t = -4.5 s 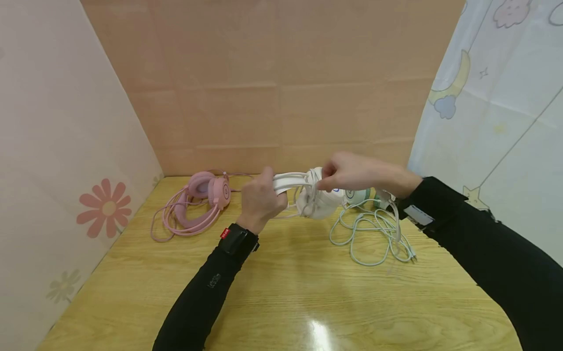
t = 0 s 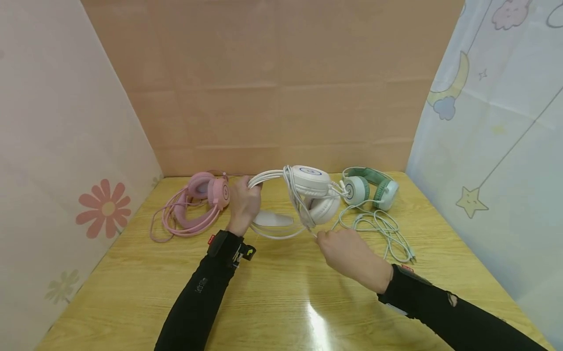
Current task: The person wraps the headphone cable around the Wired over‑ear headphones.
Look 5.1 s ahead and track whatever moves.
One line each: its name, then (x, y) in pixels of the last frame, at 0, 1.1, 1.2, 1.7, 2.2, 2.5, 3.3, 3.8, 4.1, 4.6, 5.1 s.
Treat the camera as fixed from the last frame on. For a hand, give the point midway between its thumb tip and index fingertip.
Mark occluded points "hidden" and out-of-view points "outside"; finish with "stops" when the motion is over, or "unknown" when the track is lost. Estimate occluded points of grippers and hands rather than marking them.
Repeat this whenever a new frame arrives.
white wired headphones: (297, 198) (298, 196) (298, 196) (302, 194) (306, 193) (309, 193) (308, 198) (294, 203) (291, 211) (291, 217) (290, 217)
left hand: (261, 186) (263, 191) (263, 192) (270, 194) (272, 195) (277, 198) (284, 188) (280, 191) (277, 199) (277, 205) (274, 201)
right hand: (332, 248) (316, 214) (317, 212) (331, 199) (335, 193) (331, 189) (331, 190) (312, 191) (307, 199) (307, 205) (310, 204)

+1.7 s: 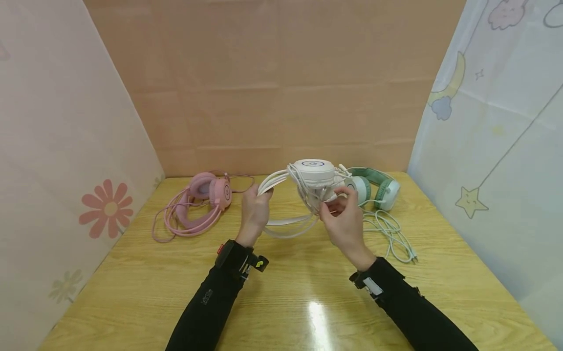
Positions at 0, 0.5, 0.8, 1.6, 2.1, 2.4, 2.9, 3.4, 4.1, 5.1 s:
white wired headphones: (304, 194) (308, 193) (311, 193) (310, 198) (296, 203) (292, 211) (293, 217) (292, 217) (290, 208) (290, 208)
left hand: (272, 194) (274, 195) (279, 198) (286, 188) (282, 191) (278, 199) (279, 205) (275, 201) (274, 194) (275, 194)
right hand: (333, 199) (336, 192) (333, 189) (333, 190) (313, 191) (308, 199) (309, 205) (311, 204) (312, 194) (313, 194)

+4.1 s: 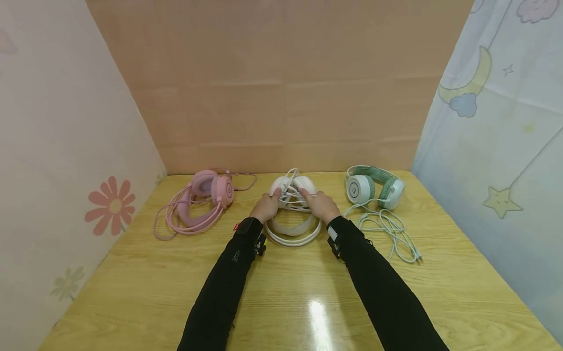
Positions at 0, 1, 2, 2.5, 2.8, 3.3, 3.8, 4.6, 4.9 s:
mint green wired headphones: (375, 186) (375, 186) (375, 186) (375, 186) (375, 186) (370, 186) (371, 185) (357, 183) (350, 181)
right hand: (315, 192) (316, 193) (345, 178) (386, 165) (399, 172) (398, 182) (399, 184) (383, 181) (370, 179)

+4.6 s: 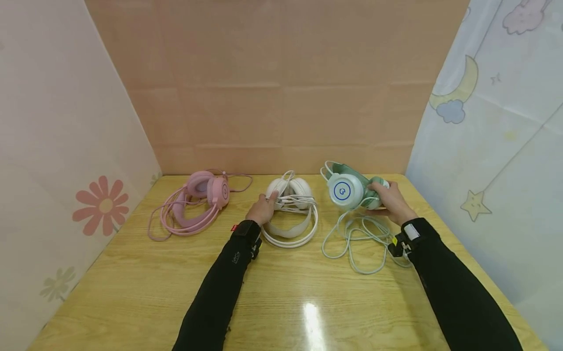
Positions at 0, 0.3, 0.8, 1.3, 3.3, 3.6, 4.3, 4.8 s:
mint green wired headphones: (355, 186) (348, 184) (335, 183) (323, 187) (319, 199) (321, 201) (316, 193) (304, 181)
left hand: (273, 193) (273, 193) (272, 193) (267, 188) (294, 191) (292, 193) (279, 184) (268, 171)
right hand: (380, 184) (367, 183) (356, 183) (348, 184) unknown

